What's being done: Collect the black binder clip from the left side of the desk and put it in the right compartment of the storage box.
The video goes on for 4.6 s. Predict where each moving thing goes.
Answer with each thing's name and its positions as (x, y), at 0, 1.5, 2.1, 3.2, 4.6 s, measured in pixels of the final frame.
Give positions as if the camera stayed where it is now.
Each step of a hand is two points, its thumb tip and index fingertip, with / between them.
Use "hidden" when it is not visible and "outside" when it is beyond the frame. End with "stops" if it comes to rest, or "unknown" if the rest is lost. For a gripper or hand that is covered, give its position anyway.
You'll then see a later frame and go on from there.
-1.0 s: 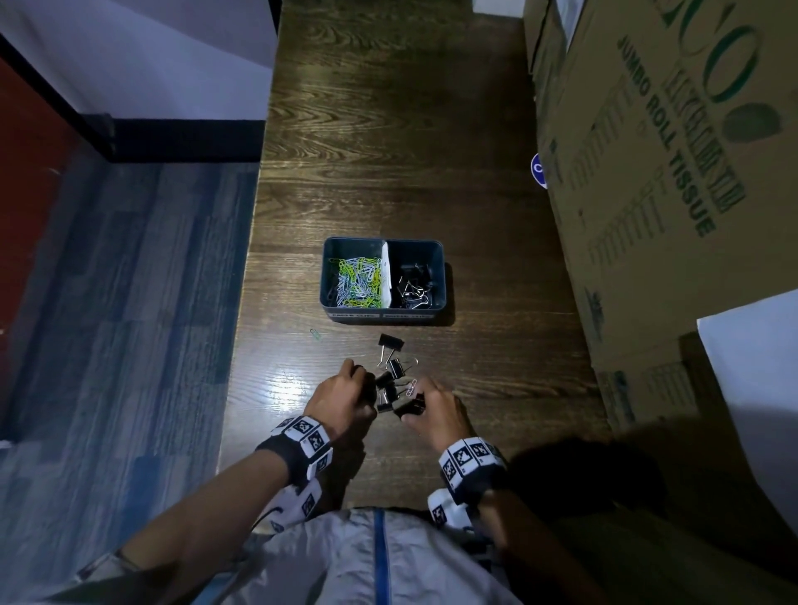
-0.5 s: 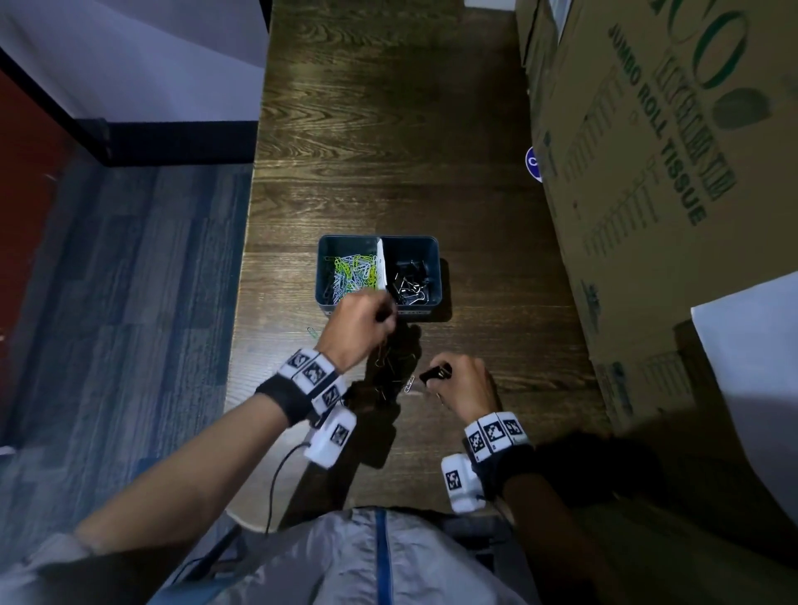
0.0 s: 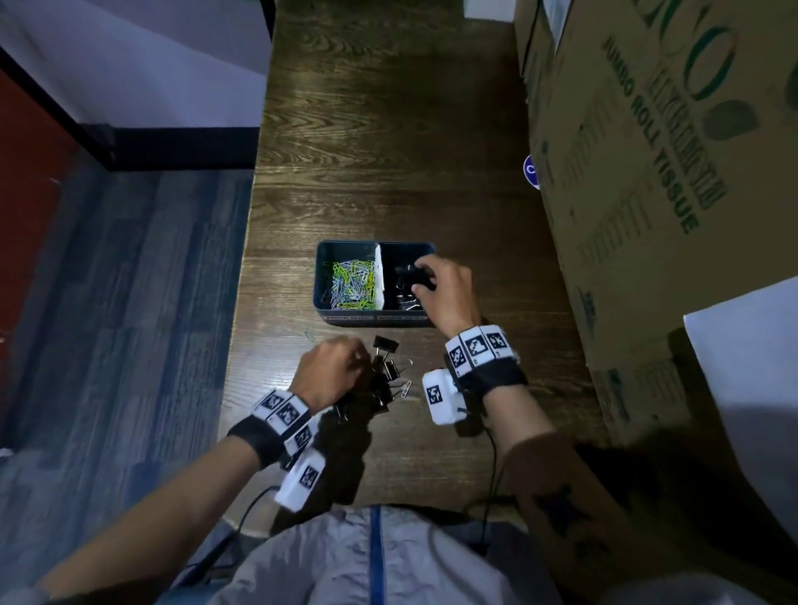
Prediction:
small black binder clip: hidden (387, 434) (387, 434) (416, 390) (401, 334)
left hand: (362, 366)/(367, 356) (406, 275)/(399, 262) (361, 403)/(386, 364) (405, 311)/(408, 278) (325, 420)/(325, 403)
right hand: (416, 287)/(416, 265) (404, 363)/(405, 356) (400, 344)/(397, 341) (406, 401)/(413, 386) (395, 345)/(394, 331)

